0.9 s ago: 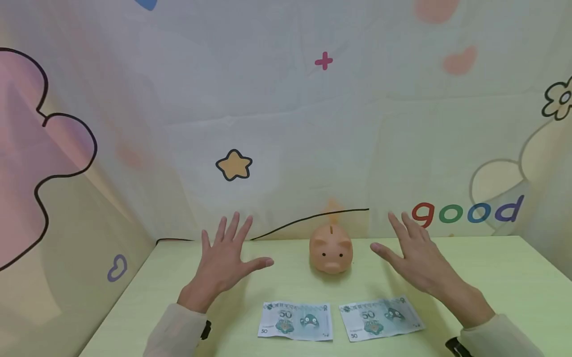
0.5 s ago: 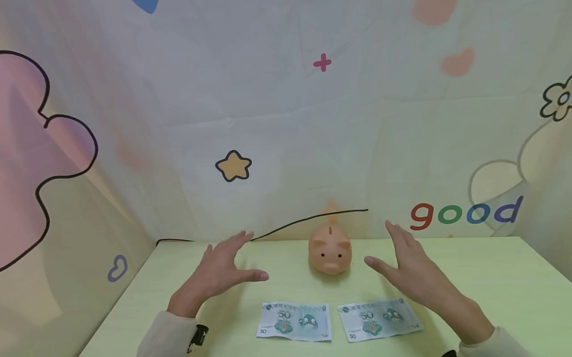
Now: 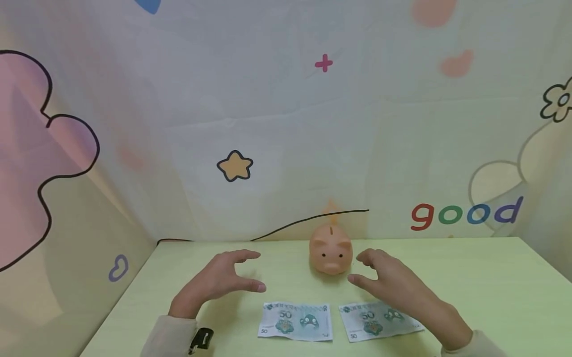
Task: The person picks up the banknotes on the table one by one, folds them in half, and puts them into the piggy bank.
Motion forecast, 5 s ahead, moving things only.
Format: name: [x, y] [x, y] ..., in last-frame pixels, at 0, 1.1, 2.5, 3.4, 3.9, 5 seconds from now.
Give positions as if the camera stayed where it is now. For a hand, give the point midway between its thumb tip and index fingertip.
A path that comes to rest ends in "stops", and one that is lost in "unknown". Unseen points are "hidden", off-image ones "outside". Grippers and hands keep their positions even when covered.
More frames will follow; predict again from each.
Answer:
green 50 banknote: [296, 321] [295, 320] [296, 316] [308, 240] [313, 228] [317, 224]
left hand: [268, 264] [276, 292] [271, 292] [284, 229] [286, 221] [289, 219]
right hand: [350, 265] [322, 294] [325, 298] [338, 235] [345, 219] [345, 214]

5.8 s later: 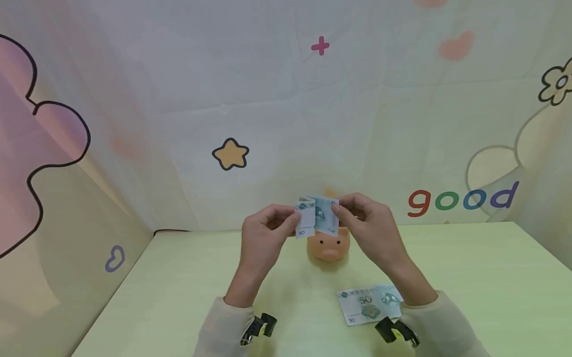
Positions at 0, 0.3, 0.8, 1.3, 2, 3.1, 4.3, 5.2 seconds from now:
left hand: [301, 212] [304, 213] [313, 215] [317, 217] [316, 215] [298, 206] [301, 207] [309, 211]

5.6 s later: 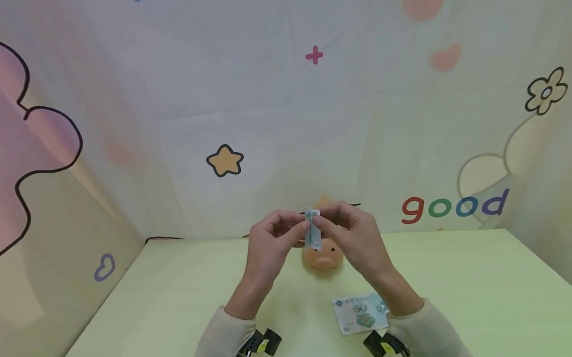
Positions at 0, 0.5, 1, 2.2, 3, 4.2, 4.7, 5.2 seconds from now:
left hand: [308, 219] [311, 221] [312, 221] [300, 211] [302, 216] [306, 221] [309, 224] [312, 226]
right hand: [316, 217] [315, 216] [316, 214] [319, 216] [317, 218] [320, 217] [326, 212] [328, 210]

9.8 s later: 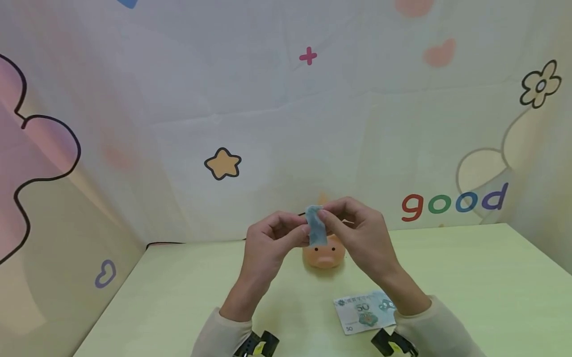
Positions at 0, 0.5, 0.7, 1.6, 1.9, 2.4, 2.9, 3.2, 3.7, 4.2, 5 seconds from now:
green 50 banknote: [316, 226] [316, 227] [313, 229] [310, 236] [310, 238] [311, 239] [314, 236] [316, 235] [318, 234] [316, 232] [318, 230]
right hand: [320, 214] [318, 216] [316, 217] [313, 220] [312, 222] [312, 223] [317, 220] [319, 218] [320, 218] [321, 216] [324, 213]

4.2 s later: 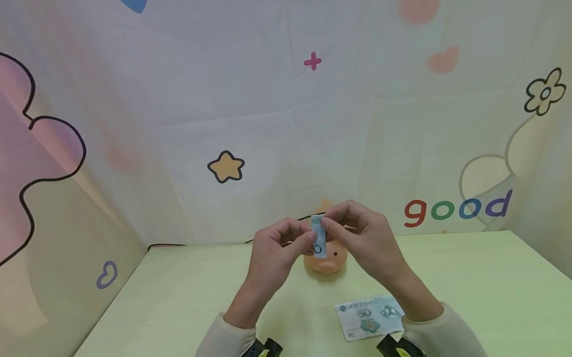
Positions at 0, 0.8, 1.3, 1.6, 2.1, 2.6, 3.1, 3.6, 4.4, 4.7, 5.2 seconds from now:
green 50 banknote: [319, 236] [321, 234] [323, 232] [325, 232] [325, 230] [328, 228] [329, 226] [329, 226] [331, 223] [335, 215] [337, 205]
left hand: [316, 232] [320, 236] [321, 237] [323, 238] [323, 240] [326, 241] [326, 241] [326, 242] [323, 236] [318, 225] [318, 214]
right hand: [324, 221] [327, 217] [327, 216] [328, 215] [330, 214] [332, 212] [335, 210] [335, 210] [337, 209] [340, 203] [342, 193]

